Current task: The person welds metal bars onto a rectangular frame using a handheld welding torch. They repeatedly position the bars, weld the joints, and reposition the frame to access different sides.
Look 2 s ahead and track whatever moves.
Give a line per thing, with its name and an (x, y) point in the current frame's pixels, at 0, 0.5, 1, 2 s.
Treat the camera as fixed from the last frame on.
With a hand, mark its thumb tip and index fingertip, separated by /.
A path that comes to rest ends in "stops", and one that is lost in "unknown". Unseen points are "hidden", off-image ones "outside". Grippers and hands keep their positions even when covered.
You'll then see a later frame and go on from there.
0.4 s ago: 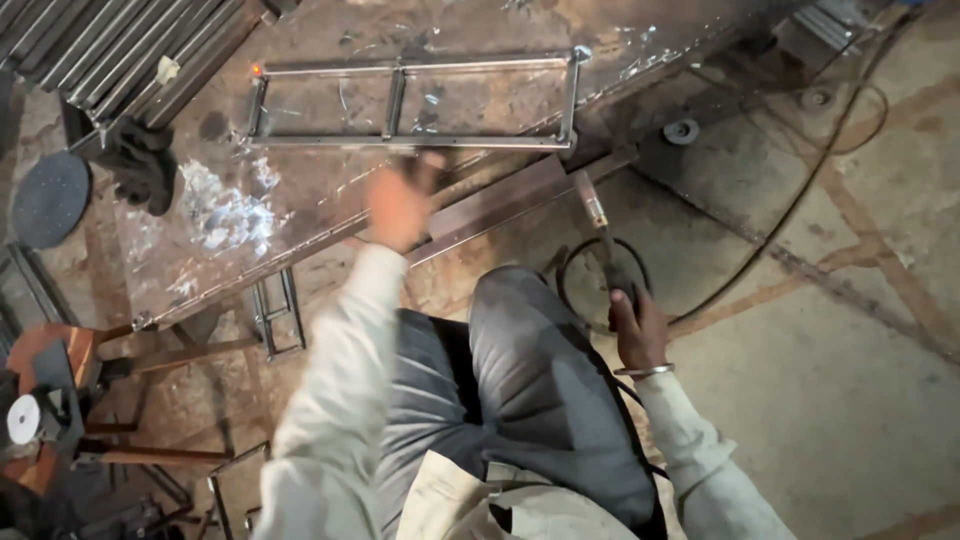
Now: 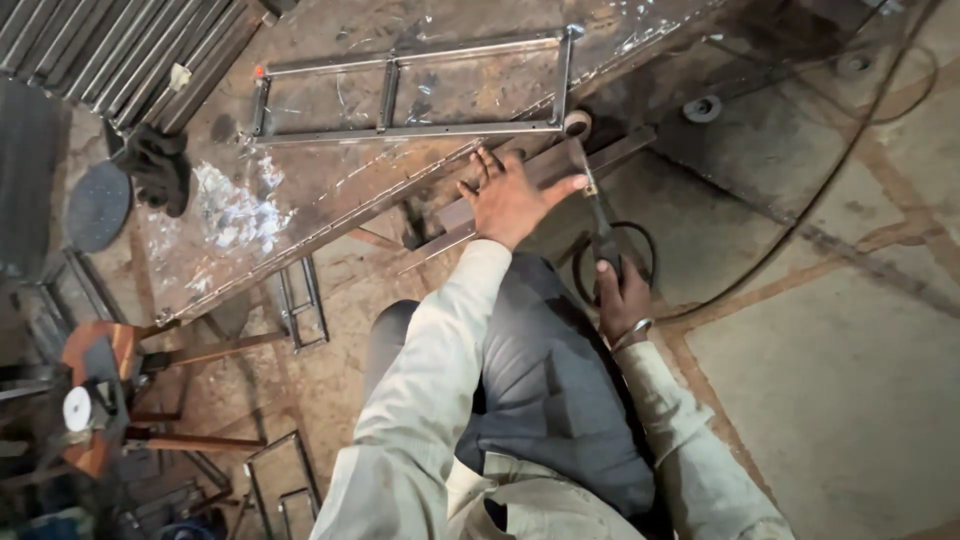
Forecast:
left hand: (582, 184)/(506, 149) (585, 194)/(506, 165) stops
right hand: (602, 261)/(603, 267) (606, 259)/(604, 251) (601, 254)/(599, 248) (598, 254)/(589, 257)

